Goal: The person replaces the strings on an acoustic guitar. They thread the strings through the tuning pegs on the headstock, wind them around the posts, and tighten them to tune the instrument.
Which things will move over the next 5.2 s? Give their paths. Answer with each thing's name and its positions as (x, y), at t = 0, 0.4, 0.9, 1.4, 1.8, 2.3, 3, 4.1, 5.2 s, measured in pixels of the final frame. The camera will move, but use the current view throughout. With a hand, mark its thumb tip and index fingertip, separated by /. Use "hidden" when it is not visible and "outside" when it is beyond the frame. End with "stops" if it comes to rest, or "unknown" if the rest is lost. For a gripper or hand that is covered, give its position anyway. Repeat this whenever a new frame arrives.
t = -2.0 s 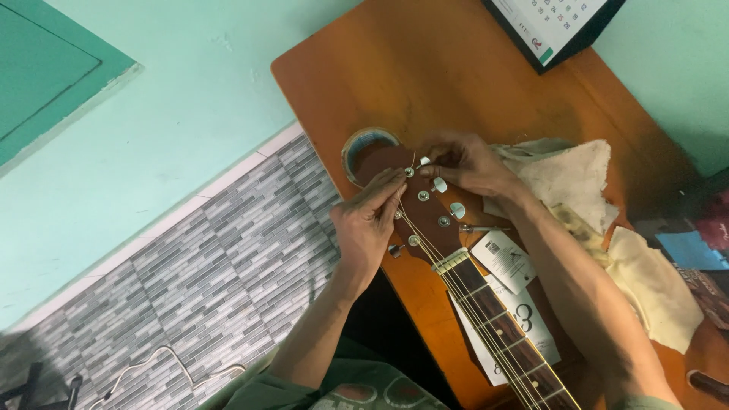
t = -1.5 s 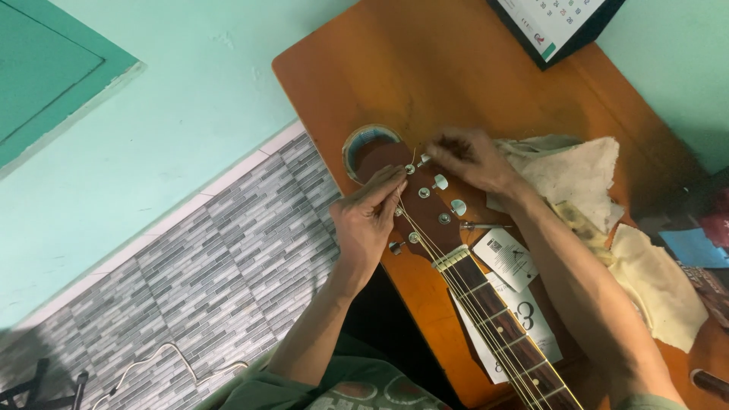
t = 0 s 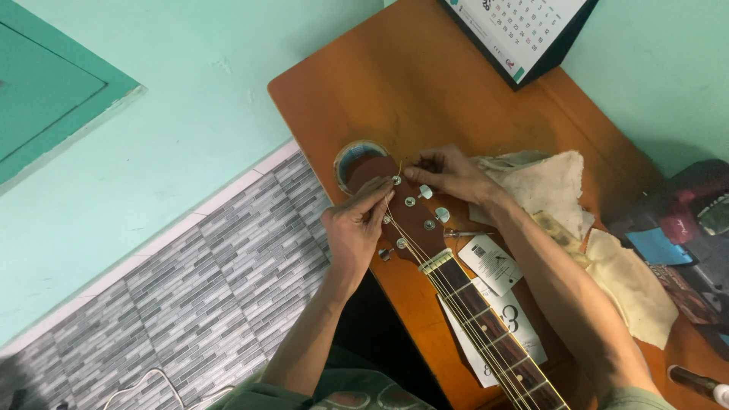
left hand: (392, 190)/(397, 183) (392, 191)/(397, 184) (391, 191)/(395, 183) (390, 191)/(394, 183) (390, 190)/(394, 182) (391, 191)/(394, 184) (391, 189)/(395, 182) (387, 194)/(365, 157) (391, 200)/(381, 161)
right hand: (400, 174)/(404, 178) (419, 156)/(410, 168) (410, 175)/(403, 168) (404, 181)/(399, 171) (410, 188)/(399, 158) (408, 182)/(402, 170) (409, 186)/(402, 169) (415, 170)/(402, 159) (411, 181)/(409, 170)

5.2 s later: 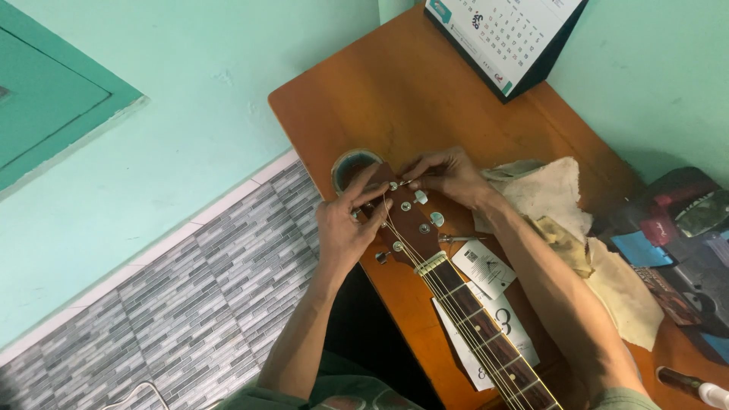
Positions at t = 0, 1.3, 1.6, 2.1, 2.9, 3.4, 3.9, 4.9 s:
left hand: (387, 204)/(378, 167) (400, 215)/(380, 164) (400, 215)/(381, 166) (398, 215)/(381, 167) (396, 217)/(388, 177) (395, 214)/(396, 203) (392, 212)/(393, 204) (414, 229)/(418, 222)
right hand: (406, 187)/(404, 177) (416, 170)/(400, 162) (404, 188)/(401, 175) (402, 177)/(405, 175) (400, 182)/(401, 174) (402, 176)/(400, 173) (403, 186)/(397, 157) (400, 183)/(400, 173)

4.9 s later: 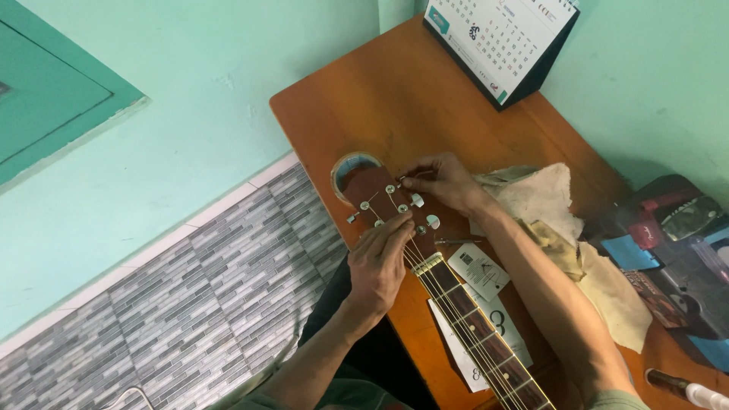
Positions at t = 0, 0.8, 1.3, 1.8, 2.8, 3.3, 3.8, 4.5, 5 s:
left hand: (411, 231)/(415, 225) (396, 230)/(400, 237) (403, 228)/(404, 237) stops
right hand: (398, 187)/(398, 177) (394, 187)/(395, 181) (403, 175)/(405, 185) (402, 193)/(399, 160) (403, 171)/(402, 184) (406, 171)/(400, 174) (410, 158)/(420, 196) (412, 174)/(401, 168) (410, 179)/(397, 177)

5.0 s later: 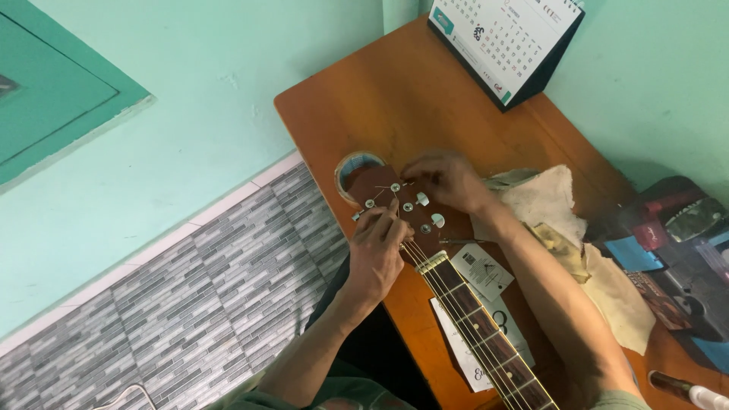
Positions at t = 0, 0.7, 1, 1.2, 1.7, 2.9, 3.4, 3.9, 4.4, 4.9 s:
right hand: (415, 178)/(401, 177) (411, 165)/(414, 187) (429, 172)/(408, 177) (409, 163)/(415, 183) (411, 177)/(407, 170) (422, 175)/(409, 177) (406, 175)/(415, 192) (405, 175)/(406, 177) (421, 175)/(404, 164) (413, 187)/(400, 179)

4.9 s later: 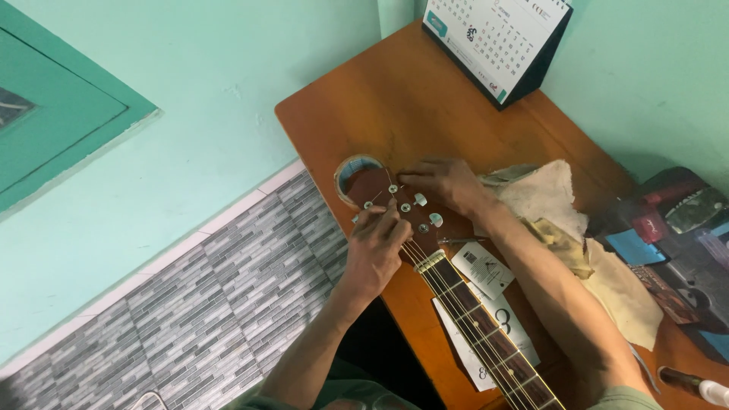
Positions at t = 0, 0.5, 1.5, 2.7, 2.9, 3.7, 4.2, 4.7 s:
right hand: (411, 187)/(398, 181) (406, 175)/(407, 195) (419, 148)/(420, 197) (415, 165)/(426, 193) (398, 175)/(402, 193) (405, 178)/(409, 196) (412, 164)/(430, 192) (404, 185)/(399, 174)

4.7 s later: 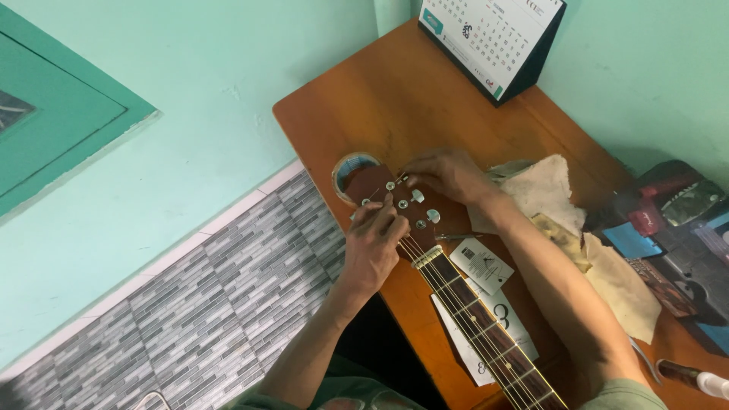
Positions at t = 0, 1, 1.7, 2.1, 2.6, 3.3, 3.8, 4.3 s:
right hand: (402, 183)/(397, 172) (400, 178)/(409, 198) (399, 182)/(400, 193) (400, 183)/(395, 183) (399, 186)/(391, 178) (401, 181)/(400, 168) (400, 187)/(395, 179) (398, 187)/(396, 181)

